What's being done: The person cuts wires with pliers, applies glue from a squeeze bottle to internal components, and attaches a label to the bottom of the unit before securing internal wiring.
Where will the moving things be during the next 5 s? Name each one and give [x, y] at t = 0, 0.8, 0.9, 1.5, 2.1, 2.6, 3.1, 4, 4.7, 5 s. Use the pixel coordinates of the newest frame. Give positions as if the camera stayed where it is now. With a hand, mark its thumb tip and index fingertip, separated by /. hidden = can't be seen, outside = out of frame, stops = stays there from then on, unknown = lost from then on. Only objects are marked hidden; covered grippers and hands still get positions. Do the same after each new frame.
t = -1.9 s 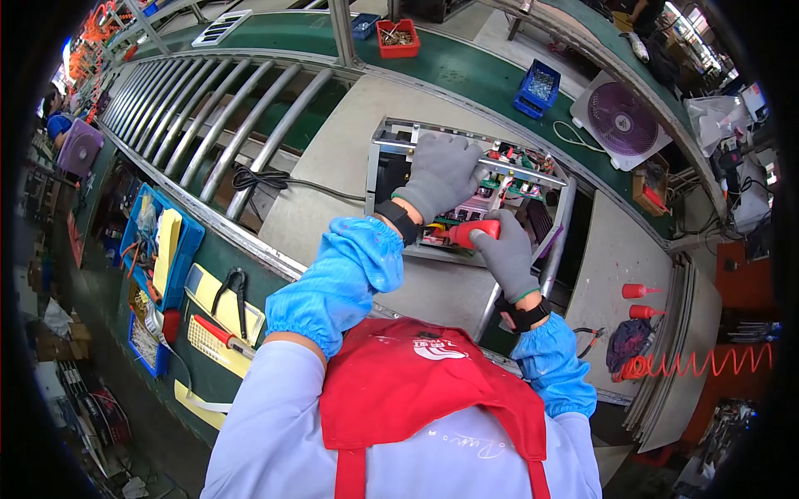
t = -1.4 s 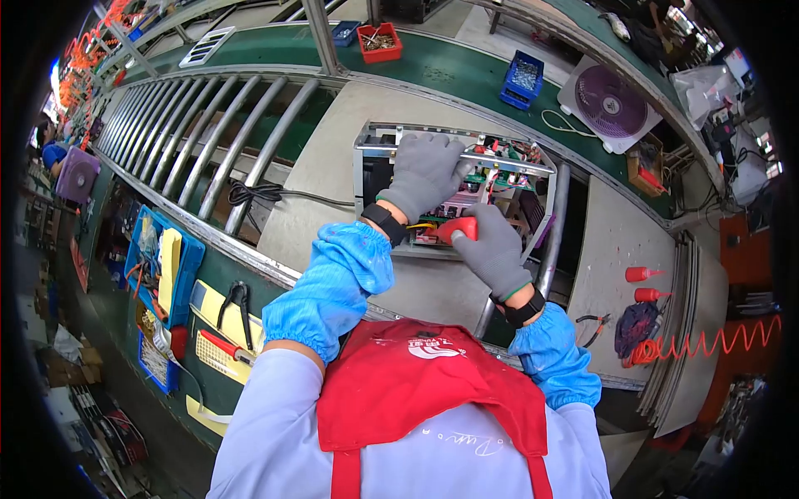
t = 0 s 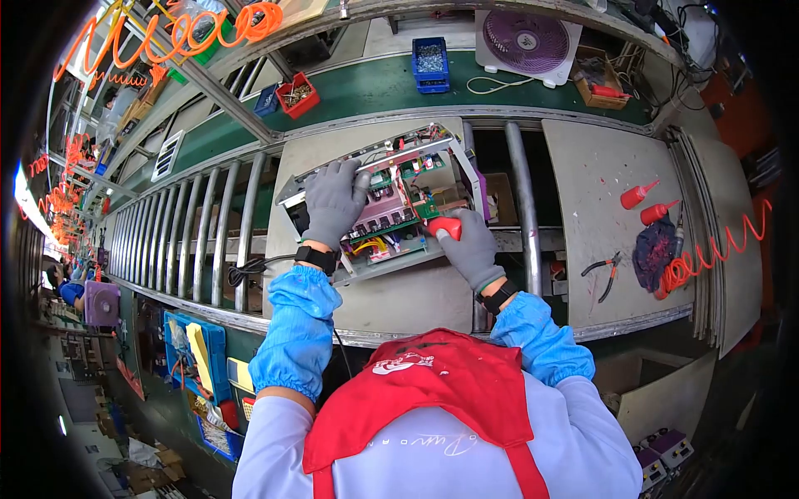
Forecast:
open metal-frame electronic unit with power cord: [386, 206] [381, 202] [381, 208] [388, 236] [357, 215] [381, 225] [401, 220] [406, 223] stops
red glue squeeze bottle: [444, 227] [493, 245] [518, 224] [500, 192] [399, 111] [417, 151] [400, 192] [391, 198] [382, 184] [389, 193]
left hand: [364, 176]/[356, 164] [366, 184]/[358, 174] [370, 199]/[362, 186] [315, 219]/[311, 207] [324, 267]/[301, 247] [357, 311]/[341, 279] [369, 321]/[365, 284] stops
right hand: [444, 233]/[454, 217] [516, 244]/[506, 237] [547, 226]/[526, 219] [513, 198]/[513, 197] [410, 105]/[413, 106] [424, 158]/[437, 131] [401, 200]/[413, 174] [396, 208]/[401, 181] [387, 191]/[389, 166] [394, 203]/[400, 172]

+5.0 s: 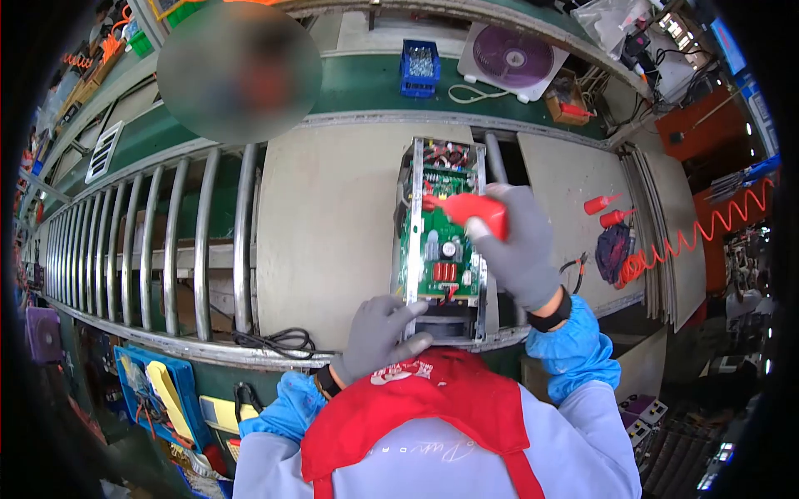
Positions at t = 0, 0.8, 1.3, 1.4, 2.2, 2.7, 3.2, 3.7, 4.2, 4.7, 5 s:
open metal-frame electronic unit with power cord: [443, 240] [443, 240] [441, 243] [440, 241] [443, 241] [443, 240] [444, 241] [445, 239] [445, 239] [436, 261] [437, 238]
red glue squeeze bottle: [474, 213] [506, 340] [498, 346] [495, 350] [439, 362] [429, 356] [446, 362] [608, 305] [606, 278] stops
left hand: [427, 342]/[422, 304] [426, 339]/[422, 306] [410, 312]/[420, 291] [410, 308]/[419, 289] [409, 305]/[415, 289] [409, 308]/[418, 289] [410, 308]/[419, 288] [410, 316]/[415, 282] [425, 297]/[419, 277] [431, 306]/[415, 293] [485, 317]/[474, 306]
right hand: [478, 224]/[490, 194] [506, 353]/[528, 336] [498, 358]/[522, 346] [494, 361]/[518, 352] [429, 375]/[441, 369] [416, 372]/[421, 361] [436, 376]/[452, 370] [618, 312]/[611, 309] [531, 300]/[523, 291] [480, 332]/[477, 322] [512, 260]/[506, 253]

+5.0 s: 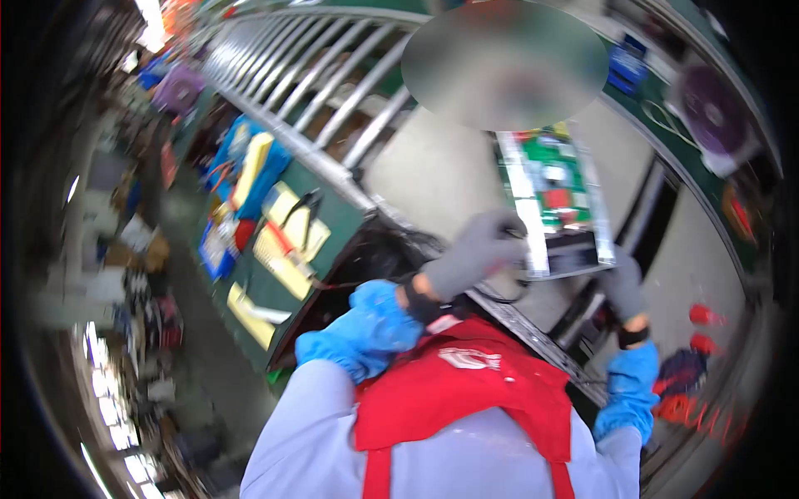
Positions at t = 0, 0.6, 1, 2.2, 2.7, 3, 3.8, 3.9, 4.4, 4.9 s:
metal tweezers: hidden hidden [281, 262] [272, 260] [274, 259] [274, 258] [457, 280] [489, 292] [529, 281] [530, 278]
small round sticker: hidden hidden hidden hidden hidden [271, 255] [462, 259] [497, 272] [533, 263] [535, 260]
left hand: [525, 249]/[525, 236] [293, 260]/[295, 260] [268, 247]/[263, 250] [276, 274]/[278, 262] [278, 274]/[279, 262] [278, 274]/[280, 263] [305, 232]/[311, 217] [357, 246]/[370, 225] [509, 262]/[534, 246] [503, 260]/[526, 248]
right hand: [598, 263]/[597, 254] [605, 276]/[612, 258] [457, 321]/[463, 314] [271, 261]/[277, 267] [273, 261]/[279, 265] [273, 262]/[280, 266] [448, 295]/[453, 284] [480, 306]/[482, 297] [519, 297]/[522, 291] [522, 292]/[529, 283]

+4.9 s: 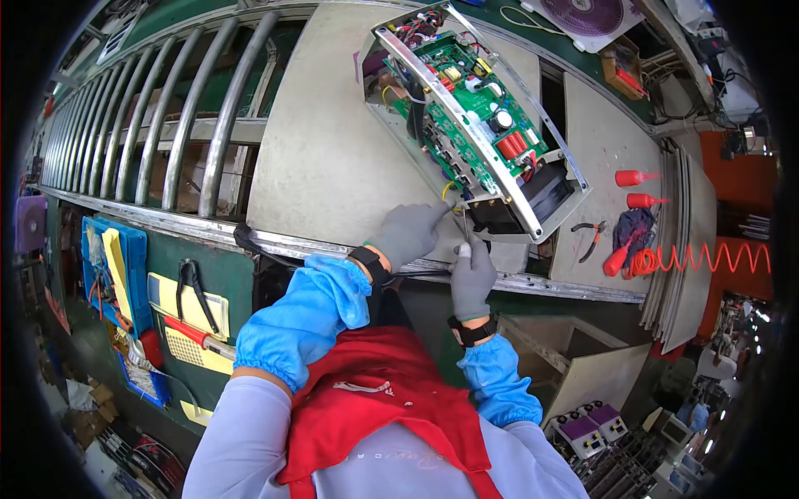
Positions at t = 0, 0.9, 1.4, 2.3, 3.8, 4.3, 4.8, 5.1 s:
metal tweezers: [466, 230] [402, 274] [189, 329] [155, 313] [168, 384] [252, 371] hidden hidden
silver rectangular label: hidden hidden hidden hidden [148, 367] [233, 342] [316, 287] [348, 270]
yellow label backing sheet: [206, 304] [206, 304] [206, 304] [188, 316] [217, 429] [206, 434] stops
left hand: [430, 227]/[447, 202] [344, 265]/[343, 245] [188, 354]/[173, 345] [183, 340]/[168, 328] [193, 437]/[187, 438] [213, 352]/[226, 346] [290, 305]/[302, 301] [321, 296]/[331, 286]
right hand: [466, 248]/[467, 235] [413, 279]/[407, 267] [195, 337]/[195, 327] [153, 313]/[159, 313] [173, 393]/[174, 384] [268, 389]/[260, 368] [455, 245]/[456, 236] [438, 238]/[440, 237]

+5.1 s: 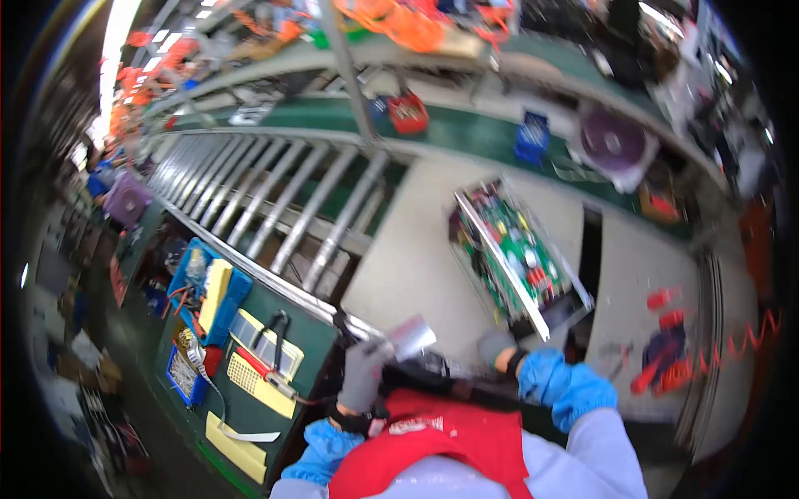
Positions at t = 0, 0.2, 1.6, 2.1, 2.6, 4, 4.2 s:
open metal-frame electronic unit with power cord: [517, 259] [517, 259] [537, 232] [532, 240] [498, 264] [430, 228] [430, 228]
silver rectangular label: [409, 338] [394, 337] [440, 272] [427, 276] [368, 309] [450, 247] [439, 251]
left hand: [388, 347]/[396, 347] [378, 347]/[383, 345] [421, 281]/[422, 287] [408, 286]/[411, 291] [363, 313]/[370, 316] [432, 246]/[431, 257] [426, 249]/[424, 259]
right hand: [481, 350]/[484, 351] [478, 352]/[481, 353] [516, 288]/[523, 279] [497, 276]/[508, 267] [497, 291]/[492, 280] [477, 253]/[475, 243] [473, 242]/[470, 243]

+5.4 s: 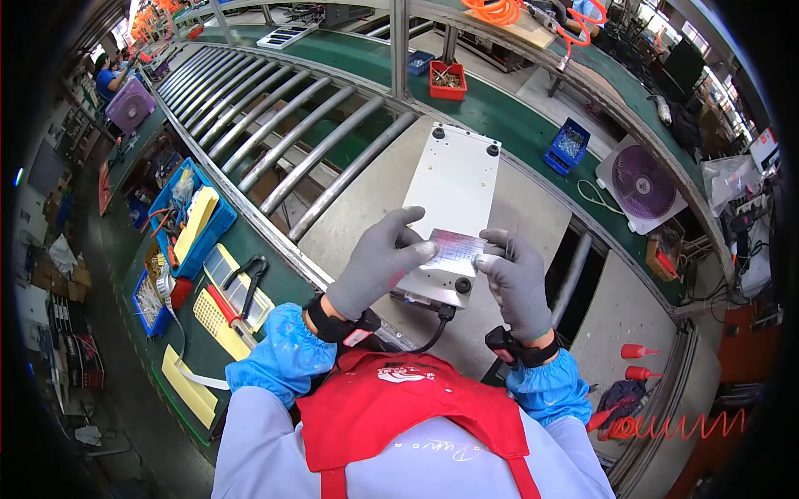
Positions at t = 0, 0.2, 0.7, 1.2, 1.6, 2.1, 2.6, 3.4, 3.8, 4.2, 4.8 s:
open metal-frame electronic unit with power cord: [447, 215] [447, 215] [447, 215] [447, 215] [447, 215] [447, 215] [471, 231] [513, 283] [533, 285] [478, 262] [335, 323]
metal tweezers: [492, 246] [491, 225] [489, 186] [486, 181] [485, 183] [487, 280] [523, 312] [563, 349] hidden hidden hidden
silver rectangular label: [453, 252] [450, 245] [454, 197] [455, 188] [457, 189] [468, 200] [480, 212] hidden hidden hidden hidden
large grey pallet board: [437, 243] [437, 243] [437, 243] [437, 243] [437, 243] [437, 243] [437, 243] [488, 271] [500, 278] [463, 276] [463, 276]
left hand: [429, 249]/[420, 215] [427, 241]/[418, 208] [435, 194]/[428, 163] [436, 186]/[430, 161] [438, 193]/[426, 169] [478, 245]/[480, 195] [436, 326]/[462, 286] [460, 348]/[457, 318] [472, 335]/[475, 318] [419, 342]/[417, 327] [217, 398]/[212, 393]
right hand: [483, 260]/[482, 237] [479, 251]/[482, 225] [474, 201]/[488, 177] [473, 193]/[485, 171] [479, 190]/[492, 172] [487, 279]/[475, 276] [502, 301]/[490, 292] [553, 347]/[557, 339] [569, 350]/[565, 342] [494, 331]/[495, 313] [272, 388]/[273, 371]

